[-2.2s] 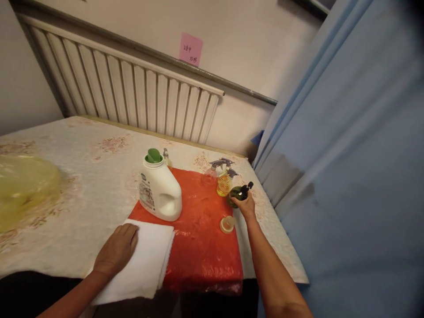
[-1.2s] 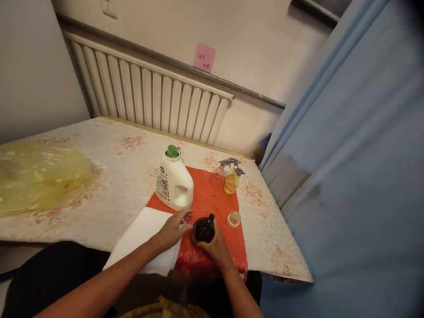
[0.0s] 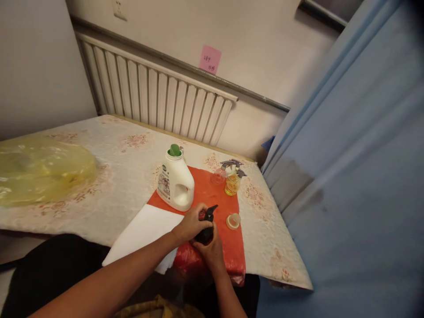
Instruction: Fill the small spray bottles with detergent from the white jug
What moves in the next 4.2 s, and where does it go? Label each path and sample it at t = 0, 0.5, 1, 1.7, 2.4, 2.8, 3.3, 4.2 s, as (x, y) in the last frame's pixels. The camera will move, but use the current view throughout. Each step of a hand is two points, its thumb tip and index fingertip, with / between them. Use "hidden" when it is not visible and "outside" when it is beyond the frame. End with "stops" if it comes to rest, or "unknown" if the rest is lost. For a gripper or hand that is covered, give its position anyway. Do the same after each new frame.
dark green round bottle: (204, 233) (203, 233) (202, 233) (207, 232) (199, 169) (195, 157) (190, 153) (190, 152)
black pump head with tube: (209, 214) (207, 195) (188, 196) (162, 203) stops
left hand: (210, 224)/(209, 215) (210, 206)/(209, 196) (194, 201)/(191, 196) (160, 205)/(166, 202) (160, 204)/(166, 201) stops
right hand: (195, 240)/(207, 219) (195, 240)/(208, 220) (196, 243)/(207, 221) (202, 239)/(214, 224) (196, 178)/(202, 158) (195, 166)/(195, 147) (193, 162)/(188, 143) (194, 159)/(188, 142)

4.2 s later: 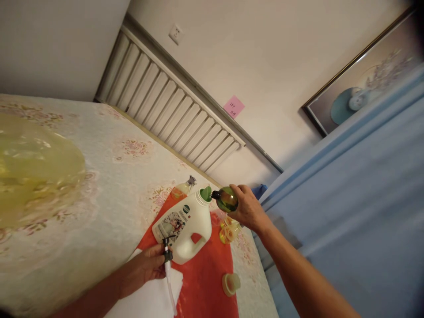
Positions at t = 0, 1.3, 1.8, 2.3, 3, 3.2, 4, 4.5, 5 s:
dark green round bottle: (227, 200) (226, 194) (225, 190) (223, 190) (222, 191) (223, 195) (225, 285) (228, 305) (224, 309)
black pump head with tube: (168, 254) (167, 254) (168, 254) (168, 255) (165, 255) (164, 258) (204, 243) (222, 257) (233, 288)
left hand: (171, 252)/(174, 250) (171, 253)/(177, 248) (167, 255)/(175, 250) (170, 256)/(173, 252) (166, 255)/(174, 245) (165, 257)/(172, 248) (208, 250)/(202, 233) (227, 265)/(216, 246) (230, 299)/(227, 272)
right hand: (230, 209)/(227, 187) (235, 201)/(227, 180) (235, 196)/(225, 177) (232, 195)/(220, 178) (228, 196)/(219, 180) (232, 199)/(224, 182) (221, 299)/(230, 265) outside/(235, 280) outside/(228, 282)

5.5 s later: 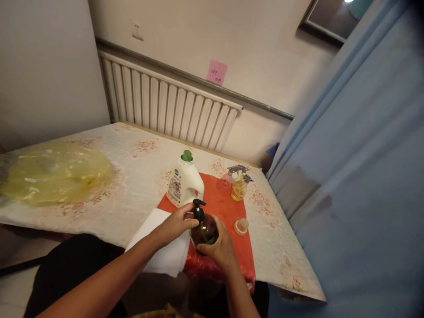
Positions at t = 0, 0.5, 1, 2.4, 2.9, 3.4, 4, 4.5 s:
dark green round bottle: (204, 231) (204, 231) (206, 231) (201, 167) stops
black pump head with tube: (198, 211) (198, 211) (201, 210) (202, 160) stops
clear yellow spray bottle: (238, 191) (238, 191) (238, 191) (238, 191) (238, 190) (239, 190) (253, 188) (227, 210)
grey trigger spray head with tube: (243, 177) (243, 177) (243, 177) (243, 177) (245, 176) (245, 176) (261, 176) (242, 189)
left hand: (200, 221)/(204, 208) (201, 219)/(202, 201) (201, 216)/(201, 196) unknown
right hand: (199, 246)/(208, 215) (198, 246)/(208, 216) (200, 245)/(208, 216) (198, 176)/(209, 170) (235, 190)/(245, 192) (239, 186)/(242, 187) (249, 184)/(255, 186) (224, 209)/(230, 199)

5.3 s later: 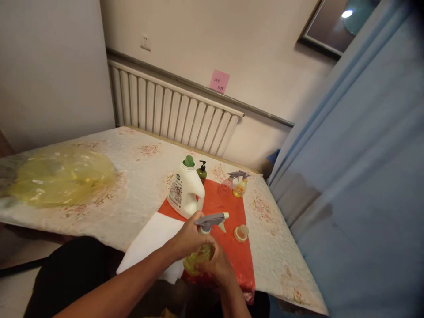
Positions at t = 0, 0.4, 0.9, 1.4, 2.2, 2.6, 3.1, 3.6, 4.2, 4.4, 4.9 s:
clear yellow spray bottle: (210, 239) (199, 254) (201, 251) (201, 253) (201, 251) (199, 252) (204, 245) (217, 189) (209, 168) (208, 167) (207, 165)
grey trigger spray head with tube: (211, 221) (209, 220) (210, 215) (209, 218) (202, 196) (200, 196) (155, 180) (158, 195) stops
left hand: (214, 239)/(212, 223) (210, 236)/(211, 226) (211, 233)/(206, 225) (213, 236)/(212, 229) (207, 208)/(209, 200) (201, 202)/(204, 197) (157, 187)/(163, 183) (157, 201)/(164, 196) stops

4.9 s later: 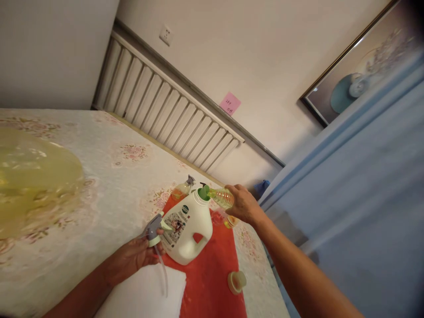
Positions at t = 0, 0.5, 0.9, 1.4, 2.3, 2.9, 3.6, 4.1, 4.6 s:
clear yellow spray bottle: (223, 198) (224, 197) (225, 195) (226, 193) (224, 190) (223, 190) (220, 248) (216, 302) (220, 310)
grey trigger spray head with tube: (155, 228) (155, 228) (155, 228) (155, 228) (155, 229) (155, 233) (149, 245) (189, 228) (213, 244)
left hand: (153, 239)/(162, 230) (152, 238)/(162, 231) (153, 239)/(163, 231) (152, 239)/(163, 231) (152, 239)/(163, 232) (153, 240)/(164, 236) (153, 253)/(156, 247) (195, 236)/(194, 230) (221, 262)/(216, 246)
right hand: (230, 209)/(224, 188) (231, 206)/(226, 187) (233, 204)/(226, 185) (238, 200)/(227, 183) (236, 193)/(223, 179) (234, 194)/(222, 181) unknown

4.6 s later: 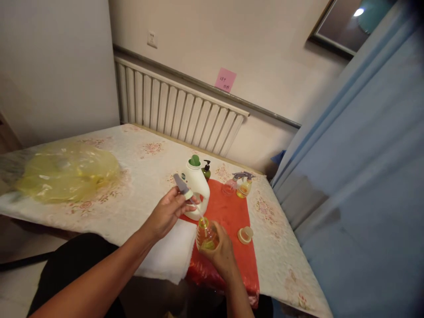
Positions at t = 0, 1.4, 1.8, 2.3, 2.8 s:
grey trigger spray head with tube: (184, 186) (203, 211) (210, 210) (211, 215) (204, 214)
left hand: (187, 195)/(190, 189) (208, 224)/(210, 214) (209, 222)/(210, 213) (209, 221)/(212, 209) (210, 224)/(209, 209)
right hand: (202, 242)/(206, 224) (198, 255)/(203, 226) stops

